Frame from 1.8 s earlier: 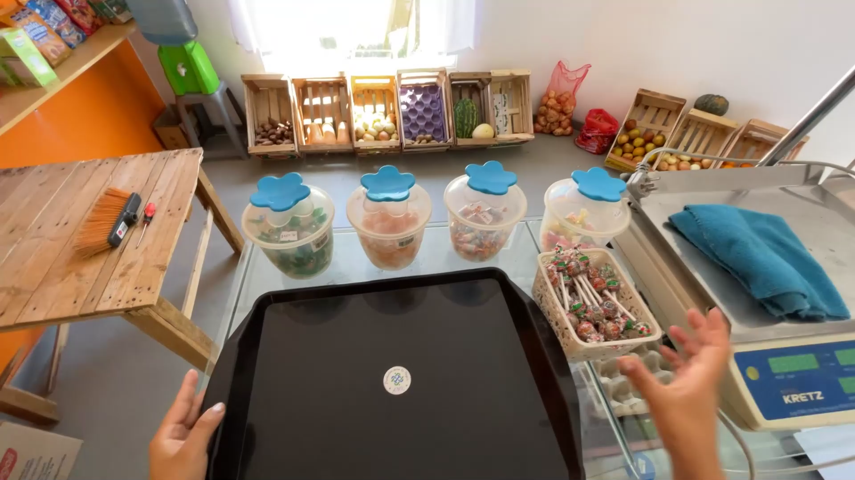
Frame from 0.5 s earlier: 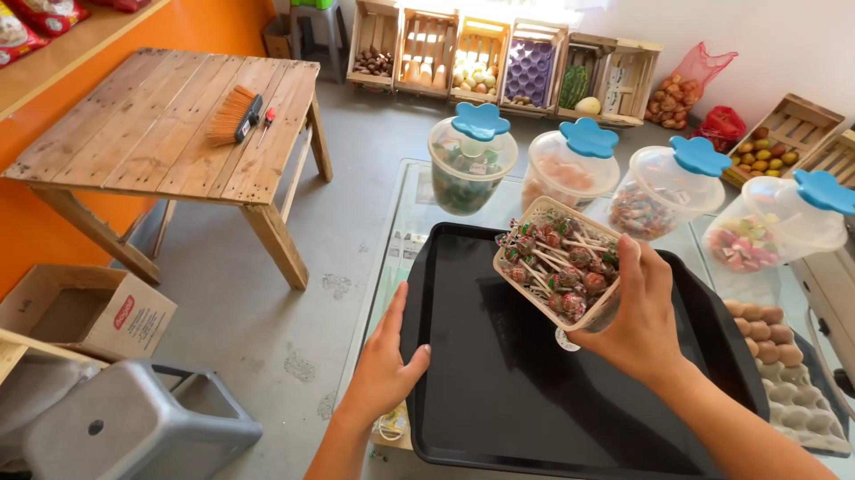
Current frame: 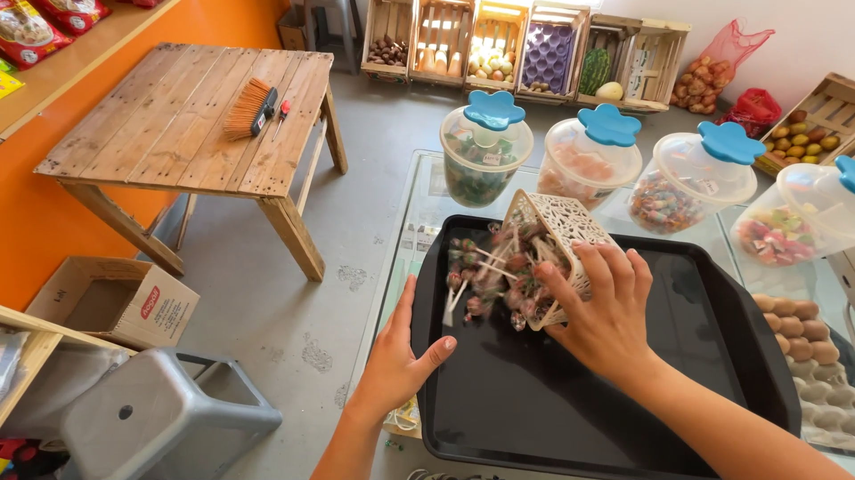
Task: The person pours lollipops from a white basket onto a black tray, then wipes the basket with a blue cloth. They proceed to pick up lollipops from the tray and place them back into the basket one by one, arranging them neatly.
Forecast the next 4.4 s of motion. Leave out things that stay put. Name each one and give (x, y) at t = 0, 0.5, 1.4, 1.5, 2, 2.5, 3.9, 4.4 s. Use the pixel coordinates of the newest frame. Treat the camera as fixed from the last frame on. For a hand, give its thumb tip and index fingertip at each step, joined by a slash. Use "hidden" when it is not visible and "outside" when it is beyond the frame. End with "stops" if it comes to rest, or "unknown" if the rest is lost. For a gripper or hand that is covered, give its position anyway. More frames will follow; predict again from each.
white plastic basket: (561, 256) (594, 255) (742, 265) (780, 266) outside (809, 433) outside outside
pile of wrapped lollipops: (501, 273) (546, 289) (546, 289) (546, 289) (546, 289) (526, 278) (572, 278) (572, 278)
left hand: (453, 336)/(411, 274) (455, 336)/(413, 276) (452, 336)/(414, 279) (451, 336)/(415, 280) (578, 427)/(618, 391) (652, 383)/(675, 353) outside outside
right hand: (559, 297)/(544, 267) (602, 288)/(548, 286) (769, 323)/(672, 301) (755, 308)/(712, 289) (844, 463)/outside outside outside outside

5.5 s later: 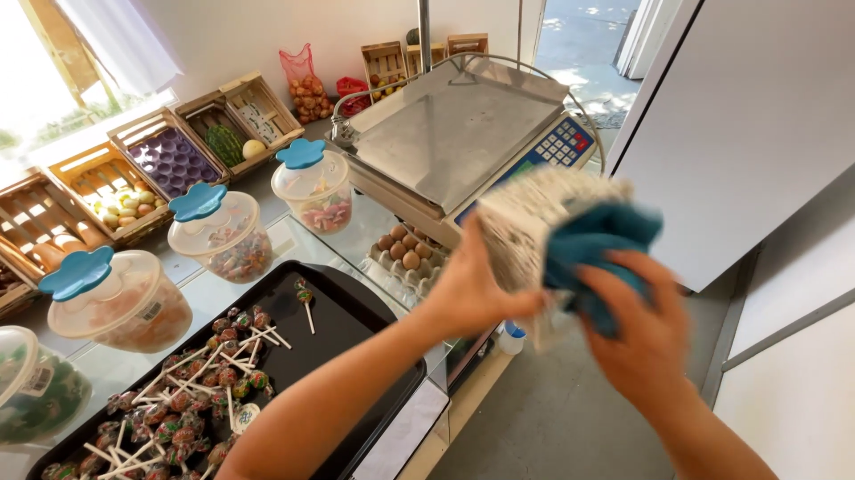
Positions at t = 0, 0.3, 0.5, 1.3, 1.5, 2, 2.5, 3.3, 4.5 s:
white plastic basket: (541, 240) (591, 263) (588, 279) (589, 271) (551, 272) (495, 292) (239, 218) (158, 461) (295, 389)
blue cloth: (598, 253) (591, 283) (594, 288) (605, 309) (538, 342) (523, 302) (442, 321) (328, 255) (320, 278)
left hand: (558, 300)/(496, 204) (565, 340)/(530, 219) (546, 335)/(552, 234) (566, 347)/(532, 240) (528, 336)/(494, 230) (493, 342)/(451, 247) (295, 290)/(189, 225) outside/(129, 458) (228, 462)/(234, 447)
right hand: (585, 296)/(585, 270) (562, 305)/(551, 268) (553, 327)/(536, 290) (585, 310)/(590, 273) (547, 357)/(521, 323) (536, 304)/(514, 286) (487, 338)/(451, 309) (368, 284)/(359, 247) (338, 379)/(312, 318)

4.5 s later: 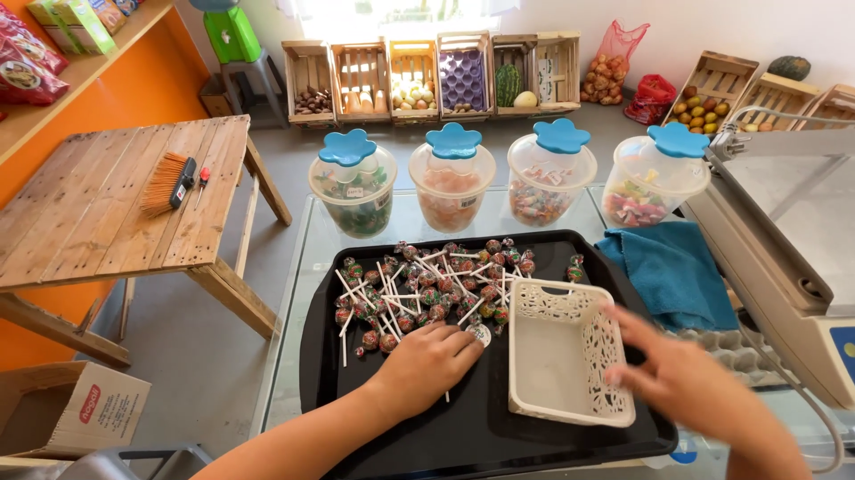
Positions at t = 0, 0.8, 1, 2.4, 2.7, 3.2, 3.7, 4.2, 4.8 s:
green-wrapped lollipop: (576, 272) (615, 220) (616, 226) (596, 246) (590, 255) (556, 301) (531, 337) (546, 325) (546, 325)
left hand: (464, 355)/(475, 348) (487, 299)/(489, 286) (633, 246)/(605, 184) (598, 257)/(591, 231) (602, 263)/(577, 230) (488, 282)/(480, 265) (492, 277)/(498, 280) (584, 280)/(580, 245) (590, 262)/(591, 252)
right hand: (600, 373)/(602, 299) (610, 240)/(603, 220) (610, 237)/(602, 215) (610, 238)/(612, 243) (607, 270)/(586, 250) (590, 340)/(539, 347) (563, 331)/(520, 328) (617, 274)/(615, 239) (610, 258)/(605, 267)

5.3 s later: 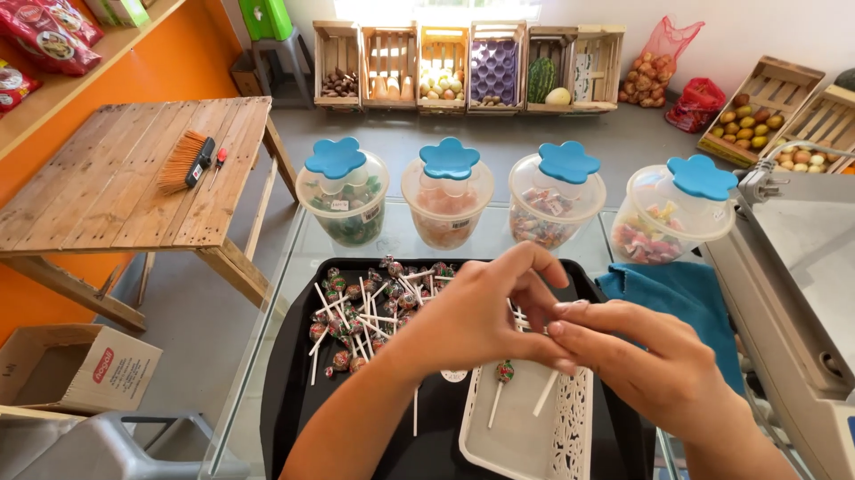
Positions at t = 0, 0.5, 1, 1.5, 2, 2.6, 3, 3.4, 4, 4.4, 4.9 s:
red-wrapped lollipop: (556, 357) (526, 398) stops
red-wrapped lollipop: hidden hidden hidden (533, 290) (544, 326) (549, 360) (552, 384) (556, 412) stops
left hand: (574, 373)/(560, 294) (500, 297)/(489, 279) (484, 295)/(485, 285) (522, 303)/(534, 293) (538, 343)/(538, 304) (552, 379)/(561, 375) (535, 392)/(531, 402) (492, 269)/(500, 262) (502, 294)/(512, 281) (558, 354)/(573, 335) (556, 361)/(545, 322)
right hand: (564, 360)/(557, 328) (548, 391)/(522, 392) (537, 386)/(531, 367) (569, 345)/(568, 311) (563, 333)/(566, 323) (678, 331)/(679, 307) (676, 351)/(675, 332) (675, 354)/(670, 327) (631, 349)/(622, 323) (599, 331)/(577, 320) (603, 354)/(595, 343)

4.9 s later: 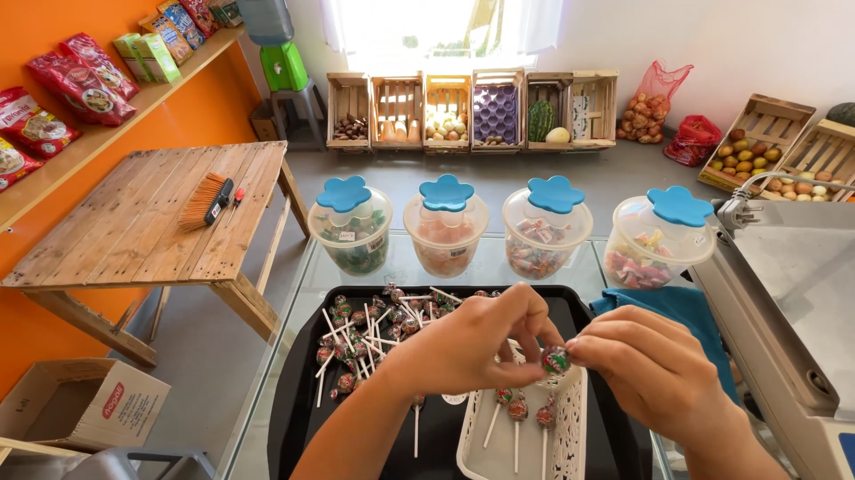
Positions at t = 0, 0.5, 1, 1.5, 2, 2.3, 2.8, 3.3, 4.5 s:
green and red lollipop: (556, 360) (535, 403) (509, 470) stops
red-wrapped lollipop: hidden hidden hidden hidden (548, 314) (549, 324) (571, 350) (607, 366) (533, 460)
left hand: (541, 372)/(528, 335) (468, 380)/(519, 299) (471, 330)/(472, 293) (517, 337)/(517, 331) (543, 328)/(567, 311) (542, 328)/(567, 319) (559, 357)/(587, 364) (586, 390)/(597, 396) (477, 333)/(496, 332)
right hand: (578, 360)/(572, 352) (549, 442)/(532, 415) (531, 459)/(498, 458) (577, 403)/(554, 361) (574, 327)/(566, 287) (574, 330)/(569, 323) (587, 333)/(592, 367) (608, 390)/(582, 353) (545, 452)/(506, 418)

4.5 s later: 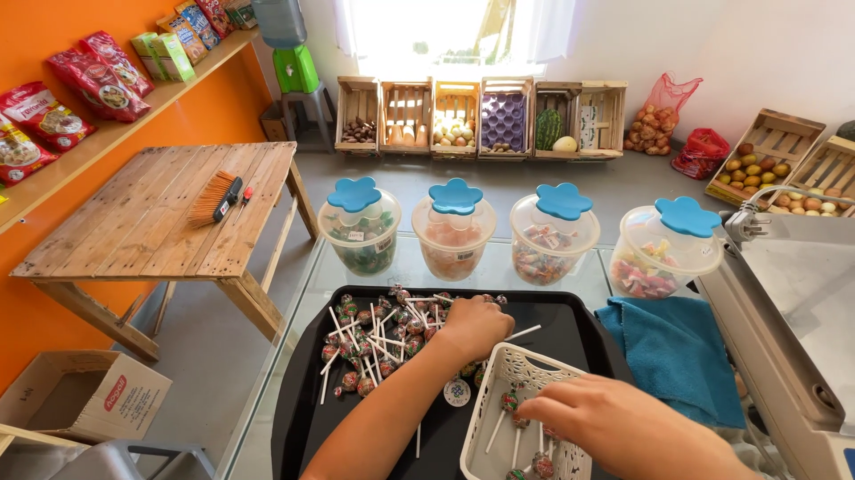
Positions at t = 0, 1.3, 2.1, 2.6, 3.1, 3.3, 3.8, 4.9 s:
red-wrapped lollipop: (510, 335) (575, 353) (555, 368) (507, 449) (486, 450) stops
green and red lollipop: hidden hidden hidden hidden hidden hidden (557, 343) (515, 400)
left hand: (483, 337)/(502, 337) (569, 357)/(573, 352) (488, 276)/(502, 234) (475, 323)/(463, 300) (461, 305)/(476, 304) (464, 312)/(478, 309) (546, 346)/(556, 335) (488, 308)/(491, 293)
right hand: (551, 458)/(513, 423) (587, 360)/(583, 360) (582, 413)/(562, 402) (522, 466)/(480, 424) (565, 396)/(545, 347) (570, 393)/(550, 350) (587, 336)/(561, 324) (528, 445)/(529, 442)

